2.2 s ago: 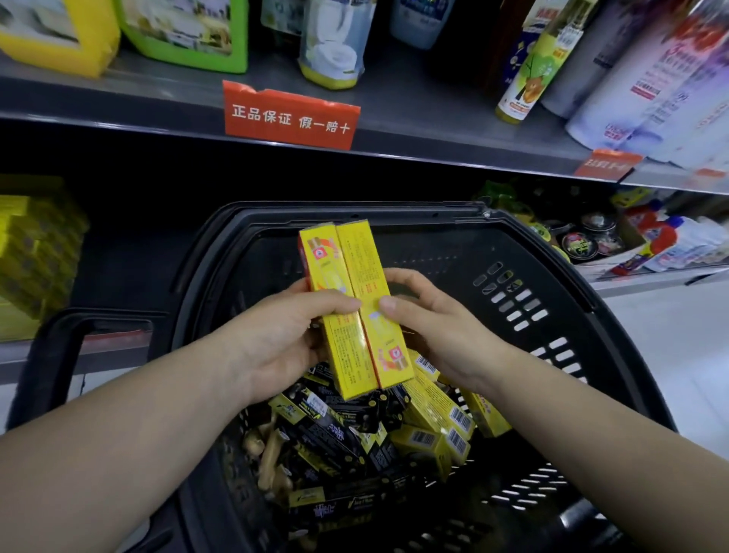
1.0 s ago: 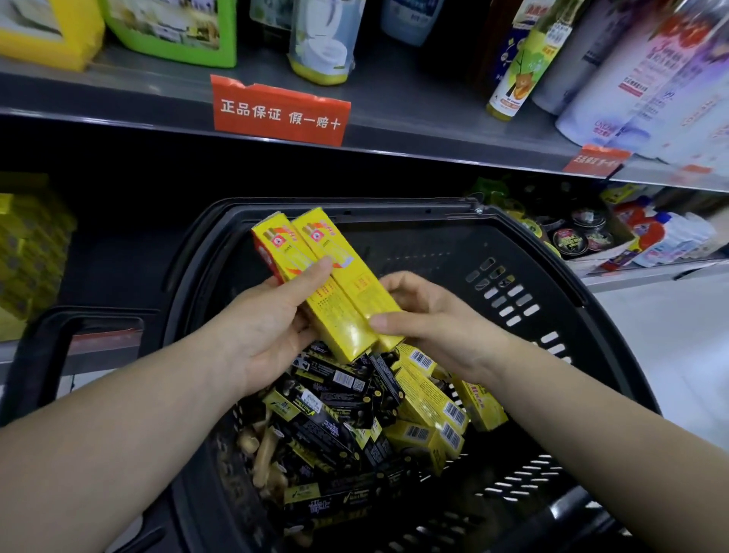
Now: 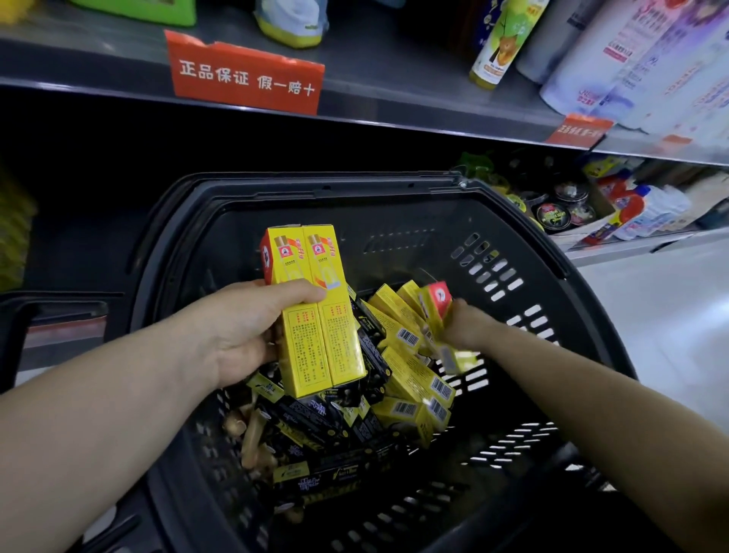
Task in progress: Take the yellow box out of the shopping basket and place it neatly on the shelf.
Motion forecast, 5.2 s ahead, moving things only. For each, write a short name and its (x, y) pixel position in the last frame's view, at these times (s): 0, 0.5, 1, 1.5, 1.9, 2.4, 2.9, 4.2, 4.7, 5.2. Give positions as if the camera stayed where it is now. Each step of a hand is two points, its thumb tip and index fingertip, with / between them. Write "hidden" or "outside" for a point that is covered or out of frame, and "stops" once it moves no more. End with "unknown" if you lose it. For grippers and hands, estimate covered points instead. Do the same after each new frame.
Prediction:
yellow long box with red end: (296, 311) (262, 272) outside outside outside outside outside outside outside outside
yellow long box with red end: (335, 304) (330, 263) (172, 244) outside outside outside outside outside stops
yellow long box with red end: (448, 328) (347, 233) (25, 204) outside outside outside outside outside stops
left hand: (328, 297)/(330, 290) (294, 242)/(300, 230) (23, 221)/(42, 240) outside outside outside outside outside outside outside
right hand: (439, 339)/(448, 313) (351, 226)/(329, 242) (105, 158)/(73, 199) outside outside outside outside outside outside outside

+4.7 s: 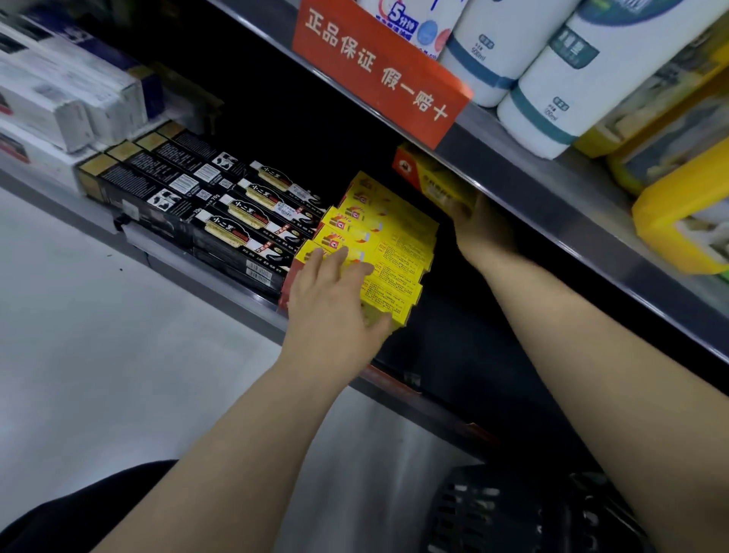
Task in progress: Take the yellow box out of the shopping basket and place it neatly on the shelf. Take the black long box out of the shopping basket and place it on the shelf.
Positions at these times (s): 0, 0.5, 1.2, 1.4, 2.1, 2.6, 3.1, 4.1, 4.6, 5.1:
yellow long box with red end: (439, 185) (394, 190) stops
left hand: (388, 304)/(373, 253) (389, 313)/(371, 262) (351, 219)/(319, 172) (351, 236)/(328, 199) (385, 254)/(384, 210) outside outside outside outside outside
right hand: (449, 197)/(476, 182) (407, 205)/(411, 190) (403, 268)/(396, 268) (403, 273)/(400, 273) (445, 293)/(439, 278) outside outside outside outside outside

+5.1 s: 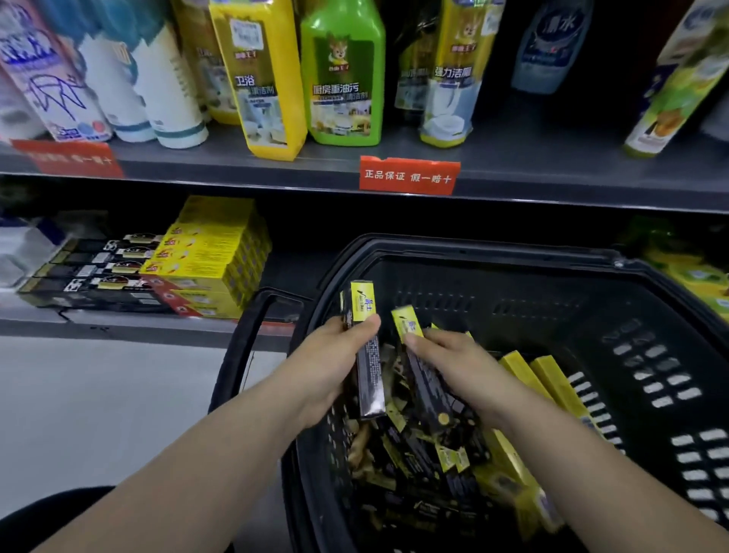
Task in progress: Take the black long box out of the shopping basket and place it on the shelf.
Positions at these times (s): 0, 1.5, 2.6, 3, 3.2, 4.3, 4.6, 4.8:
black long box with yellow label: (366, 349) (201, 282) (148, 284) (151, 287) (154, 285) (160, 281) (171, 290) (175, 290)
black long box with yellow label: (423, 368) (236, 274) (176, 282) (180, 286) (182, 284) (261, 265) (292, 281) (290, 298)
black long box with yellow label: hidden (238, 252) (292, 283) (272, 303) (272, 304) (262, 306) stops
left hand: (379, 313)/(377, 319) (224, 247)/(225, 247) (176, 261)/(153, 264) (177, 263)/(163, 264) (180, 263)/(161, 263) (173, 249)/(160, 258) (177, 256)/(165, 269) (181, 258)/(173, 270)
right hand: (398, 335)/(390, 333) (209, 232)/(227, 234) (310, 283)/(315, 272) (301, 299)/(282, 282) (298, 303)/(278, 285) (266, 281)/(257, 267) (296, 287)/(295, 271) (286, 297)/(288, 284)

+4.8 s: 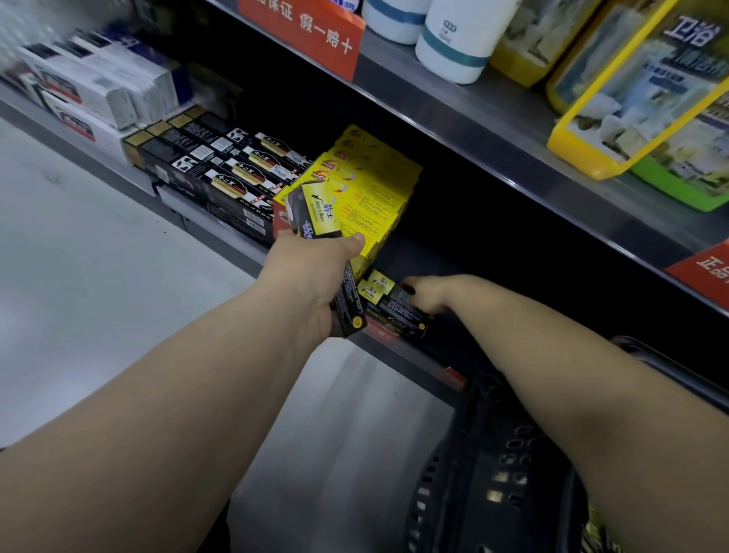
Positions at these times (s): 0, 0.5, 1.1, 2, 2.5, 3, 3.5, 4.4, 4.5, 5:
black long box with yellow label: (328, 259) (337, 261) (362, 265) (413, 290) stops
black long box with yellow label: (399, 299) (389, 293) (396, 298) (412, 307) stops
left hand: (362, 226)/(330, 227) (374, 236)/(345, 227) (391, 232)/(365, 232) (413, 276)/(418, 268) (600, 410)/(603, 385) outside outside/(677, 511) outside/(701, 515) outside/(672, 512) (715, 524)/(693, 532)
right hand: (402, 300)/(404, 281) (401, 327)/(397, 281) (376, 328)/(351, 273) (427, 292)/(409, 267) (595, 375)/(576, 351) (569, 550)/(581, 521) outside outside/(596, 545) outside/(572, 552) outside

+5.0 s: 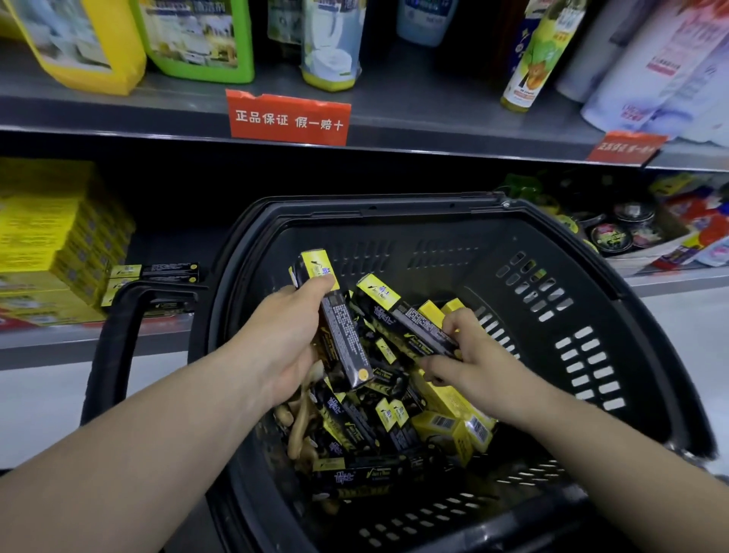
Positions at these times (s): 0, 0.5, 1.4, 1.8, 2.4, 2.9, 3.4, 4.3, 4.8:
black long box with yellow label: (336, 318) (287, 287) (202, 262) (108, 256) outside outside (24, 265) (30, 273) (42, 264)
black long box with yellow label: (408, 318) (320, 283) (235, 245) (134, 231) (2, 261) (11, 254) (40, 240) (168, 254) (151, 250)
black long box with yellow label: hidden hidden (289, 240) (187, 225) (169, 227) (174, 271) (166, 268) (149, 262) (149, 262)
left hand: (334, 277)/(343, 292) (335, 283)/(316, 258) (236, 212)/(220, 208) (132, 195)/(128, 197) (1, 238)/outside (5, 236)/outside (22, 219)/(8, 230) (9, 226)/outside (1, 218)/outside
right hand: (413, 356)/(437, 338) (363, 367)/(349, 369) (231, 178)/(265, 206) (149, 233)/(81, 183) (169, 224)/(173, 206) (188, 263)/(164, 251) (72, 265)/(42, 257) (192, 250)/(190, 228) (100, 258)/(64, 251)

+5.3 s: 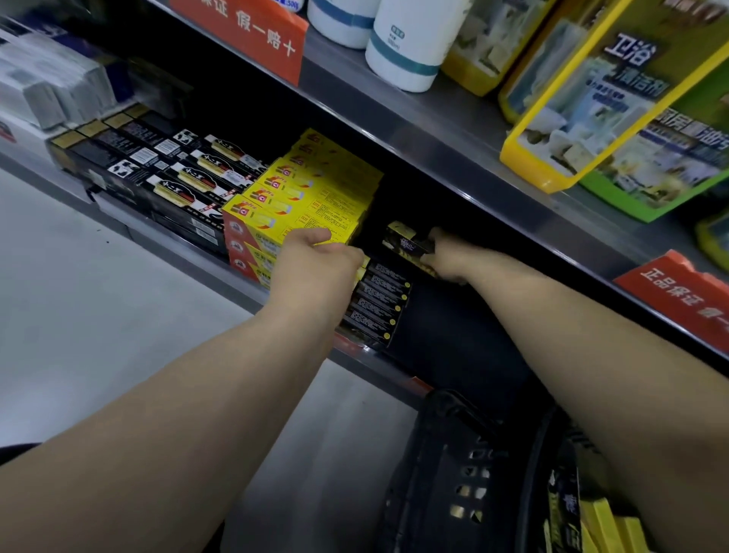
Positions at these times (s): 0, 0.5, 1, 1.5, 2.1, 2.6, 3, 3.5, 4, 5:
black long box with yellow label: (415, 249) (385, 264) (381, 261) (381, 261) (381, 261) (381, 261) (381, 261) (381, 261) (381, 261) hidden
black long box with yellow label: hidden hidden hidden hidden outside outside (584, 526) (583, 550) (596, 549) (448, 344)
black long box with yellow label: hidden hidden hidden hidden hidden hidden (622, 538) outside outside (492, 337)
black long box with yellow label: hidden hidden hidden hidden hidden hidden hidden (561, 506) outside (533, 327)
left hand: (358, 242)/(335, 225) (372, 251)/(372, 237) (503, 335)/(510, 332) (709, 531)/(711, 536) outside/(602, 464) (643, 523)/(629, 517) (625, 493)/(588, 475) outside/(623, 502) (653, 541)/(631, 494) (529, 313)/(496, 312)
right hand: (421, 257)/(427, 234) (392, 278)/(387, 251) (500, 305)/(489, 295) (558, 498)/(576, 479) outside outside/(560, 547) outside/(607, 515) outside/(564, 544) (664, 547)/(650, 517) (544, 333)/(531, 329)

